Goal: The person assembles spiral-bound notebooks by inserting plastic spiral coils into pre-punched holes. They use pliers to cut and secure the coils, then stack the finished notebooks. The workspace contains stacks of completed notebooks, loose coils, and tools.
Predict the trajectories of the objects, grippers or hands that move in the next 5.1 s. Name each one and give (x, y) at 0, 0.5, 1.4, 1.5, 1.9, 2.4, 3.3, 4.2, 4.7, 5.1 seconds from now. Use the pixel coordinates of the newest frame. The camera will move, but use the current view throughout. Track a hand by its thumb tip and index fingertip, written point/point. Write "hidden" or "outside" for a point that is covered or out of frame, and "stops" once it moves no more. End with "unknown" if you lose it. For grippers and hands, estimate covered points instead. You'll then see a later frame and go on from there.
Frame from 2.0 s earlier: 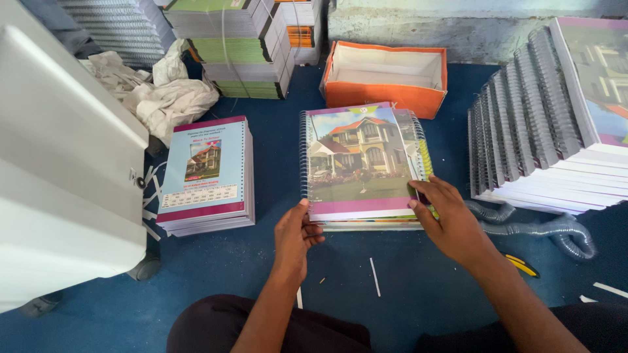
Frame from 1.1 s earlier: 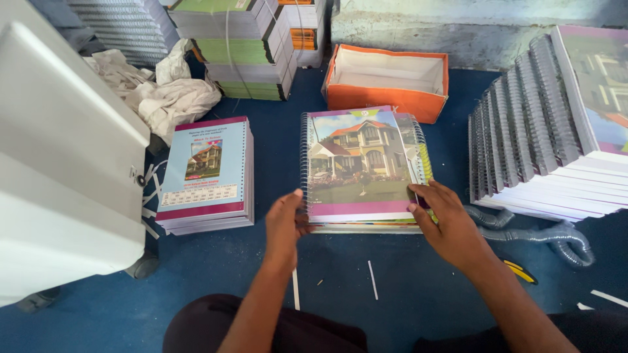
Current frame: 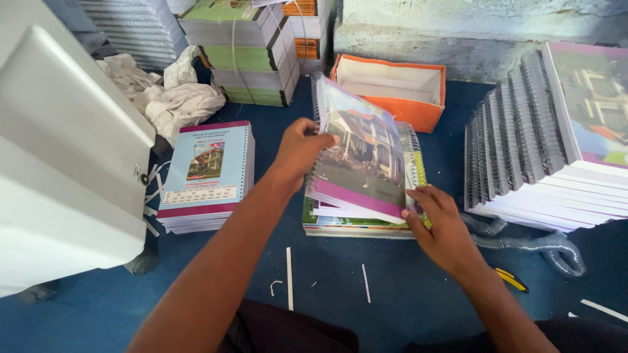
purple spiral notebook with house cover: (359, 152) (347, 159) (373, 234) (373, 236) (369, 242) (367, 236) (366, 229) (356, 227) stops
left hand: (338, 138)/(328, 133) (332, 157)/(330, 134) (331, 226)/(338, 206) (332, 227)/(342, 207) (341, 232)/(347, 213) (311, 231)/(293, 193) (301, 218)/(285, 185) (440, 235)/(436, 215) (442, 234)/(437, 211) (443, 229)/(438, 214)
right hand: (407, 214)/(411, 193) (422, 204)/(446, 170) (428, 252)/(424, 236) (424, 252)/(422, 236) (419, 252)/(420, 232) (418, 245)/(423, 229) (422, 236)/(421, 221) (471, 218)/(455, 218) (451, 229)/(444, 220) (451, 224)/(444, 218)

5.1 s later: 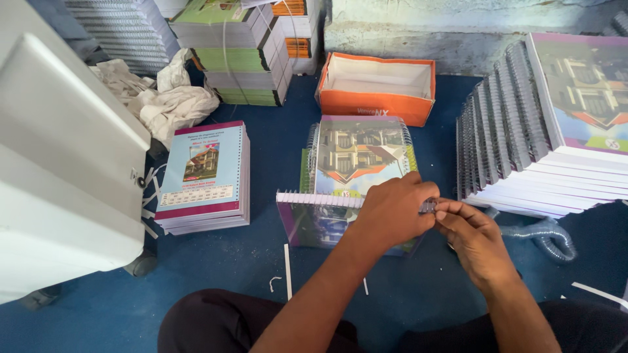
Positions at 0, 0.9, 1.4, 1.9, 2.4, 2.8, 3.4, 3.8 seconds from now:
right hand: (442, 212)/(435, 207) (440, 210)/(432, 210) (441, 212)/(433, 210) (450, 208)/(437, 204) (445, 203)/(437, 202) (445, 203)/(434, 202) (445, 204)/(441, 204) (445, 204)/(436, 192)

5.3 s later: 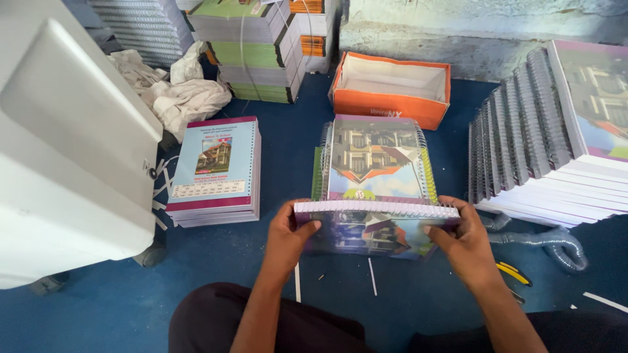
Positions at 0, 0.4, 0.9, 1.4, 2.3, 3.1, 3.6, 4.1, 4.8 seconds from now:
purple spiral notebook with house cover: (374, 229) (373, 227) (370, 230) (373, 237) (387, 182) (379, 162) (386, 166) (395, 172) (369, 227)
left hand: (318, 223)/(311, 203) (320, 221)/(316, 208) (318, 221)/(316, 209) (278, 214)/(250, 196) (432, 133)/(400, 150) (383, 146)/(385, 122) (377, 146)/(376, 130) (381, 150)/(399, 128) (360, 215)/(379, 199)
right hand: (426, 229)/(439, 200) (426, 226)/(443, 181) (375, 233)/(364, 203) (371, 232)/(371, 209) (396, 157)/(400, 162) (370, 179)/(364, 148) (398, 185)/(405, 149) (433, 186)/(479, 138) (409, 238)/(415, 232)

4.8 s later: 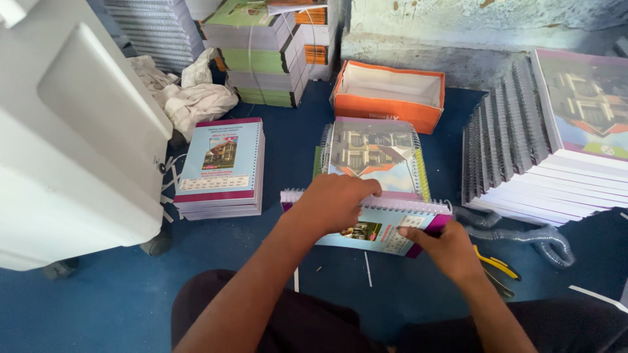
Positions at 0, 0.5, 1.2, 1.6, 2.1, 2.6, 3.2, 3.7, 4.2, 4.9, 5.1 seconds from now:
left hand: (356, 208)/(374, 194) (374, 223)/(379, 199) (431, 220)/(435, 195) (430, 220)/(431, 203) (430, 222)/(435, 206) (430, 219)/(432, 203) (432, 208)/(427, 196) (431, 213)/(436, 205) (430, 209)/(436, 192) (430, 215)/(428, 202) (430, 214)/(432, 190)
right hand: (404, 234)/(411, 228) (414, 233)/(422, 220) (447, 215)/(439, 210) (447, 211)/(439, 206) (449, 210)/(443, 211) (445, 209)/(437, 208) (445, 209)/(439, 203) (451, 204)/(439, 200) (451, 201)/(443, 200) (440, 204)/(441, 204) (447, 211)/(439, 192)

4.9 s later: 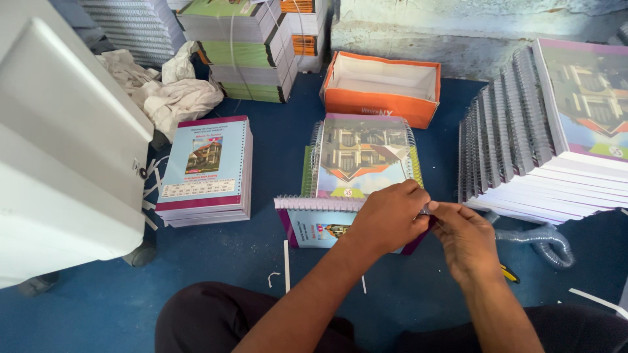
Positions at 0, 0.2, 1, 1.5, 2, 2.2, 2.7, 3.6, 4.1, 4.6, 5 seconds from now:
purple spiral notebook with house cover: (351, 222) (352, 220) (353, 223) (355, 225) (360, 226) (361, 227) (355, 226) (399, 225) (415, 178) (389, 177) (397, 172)
left hand: (424, 219)/(422, 205) (424, 218)/(425, 193) (288, 225)/(262, 184) (304, 219)/(297, 206) (309, 220)/(304, 212) (313, 223)/(305, 212) (313, 223)/(306, 212) (332, 220)/(264, 178) (438, 132)/(401, 162) (397, 125)/(371, 139) (386, 120)/(370, 141)
right hand: (435, 206)/(435, 205) (442, 214)/(433, 192) (406, 226)/(412, 198) (404, 220)/(416, 206) (406, 229)/(414, 218) (405, 228)/(413, 217) (376, 231)/(372, 193) (406, 219)/(407, 196) (422, 183)/(443, 175) (377, 208)/(399, 165) (447, 168)/(432, 173)

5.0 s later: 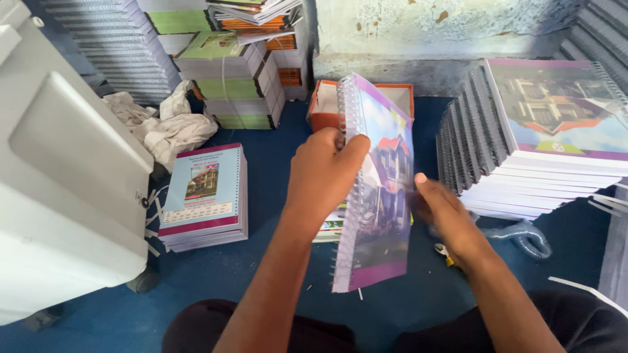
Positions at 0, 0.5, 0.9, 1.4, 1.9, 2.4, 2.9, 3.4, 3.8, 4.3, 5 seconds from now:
purple spiral notebook with house cover: (377, 184) (380, 184) (416, 157) (536, 112) (581, 88) (566, 100) (566, 103) (559, 104) stops
left hand: (360, 139)/(350, 158) (326, 145)/(336, 155) (350, 134)/(356, 128) (461, 83)/(457, 83) (506, 67)/(501, 66) (493, 94)/(484, 91) (494, 95)/(467, 87) (501, 91)/(476, 94) (438, 77)/(431, 101) (333, 142)/(334, 140) (303, 208)/(299, 200)
right hand: (422, 178)/(413, 184) (427, 182)/(418, 171) (462, 144)/(454, 136) (590, 82)/(581, 91) outside (602, 88)/(617, 97) (599, 90)/outside (594, 97)/(613, 94) (585, 84)/(619, 74) (446, 127)/(458, 112) (388, 197)/(389, 199)

